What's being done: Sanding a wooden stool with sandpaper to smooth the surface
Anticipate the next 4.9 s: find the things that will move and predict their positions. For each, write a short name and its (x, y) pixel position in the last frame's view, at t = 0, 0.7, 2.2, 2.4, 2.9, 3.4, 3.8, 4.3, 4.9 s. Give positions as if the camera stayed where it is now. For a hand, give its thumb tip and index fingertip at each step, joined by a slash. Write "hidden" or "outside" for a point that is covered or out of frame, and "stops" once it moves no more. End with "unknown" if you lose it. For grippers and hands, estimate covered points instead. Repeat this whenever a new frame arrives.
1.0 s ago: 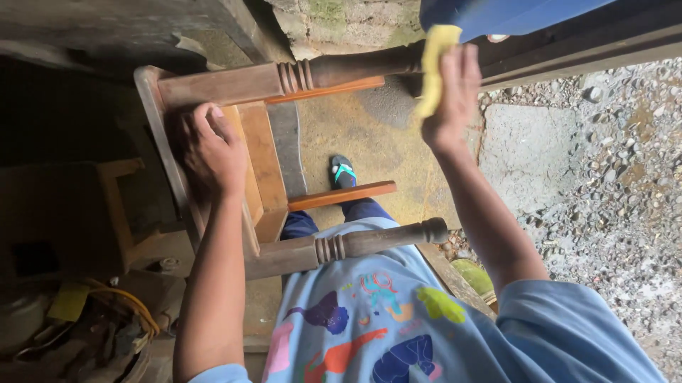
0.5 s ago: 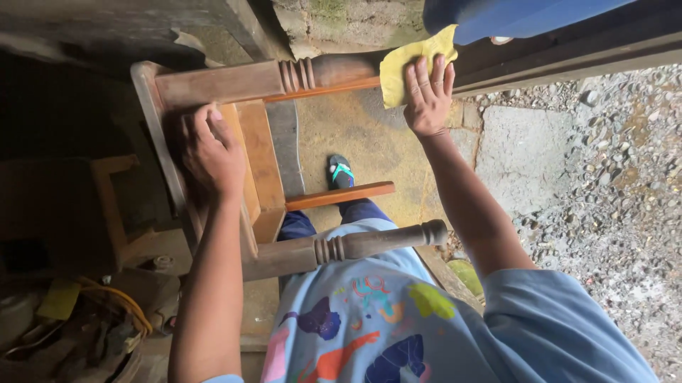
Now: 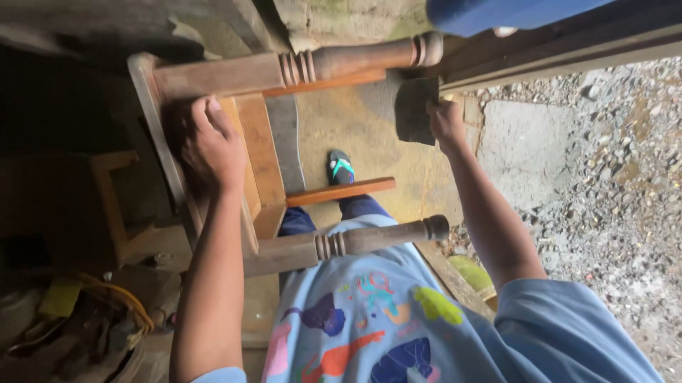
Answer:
wooden stool with turned legs: (259, 160) (266, 160) (259, 163) (255, 160) (246, 166) (247, 167) (248, 165) (242, 175) (233, 175)
yellow sandpaper sheet: (417, 110) hidden (450, 73) (428, 22) (426, 25) (442, 54) (396, 43) (365, 50) (325, 66)

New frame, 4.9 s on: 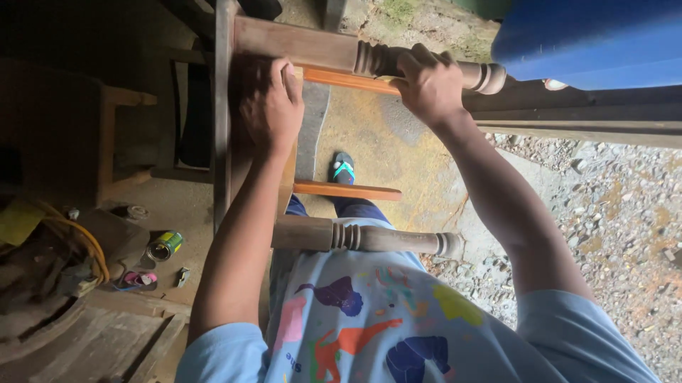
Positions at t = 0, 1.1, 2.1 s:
wooden stool with turned legs: (286, 140) (290, 137) (310, 134)
yellow sandpaper sheet: (400, 66) (404, 76) (461, 73)
right hand: (396, 71)/(404, 63) (405, 61)/(419, 67) (453, 69)/(445, 77)

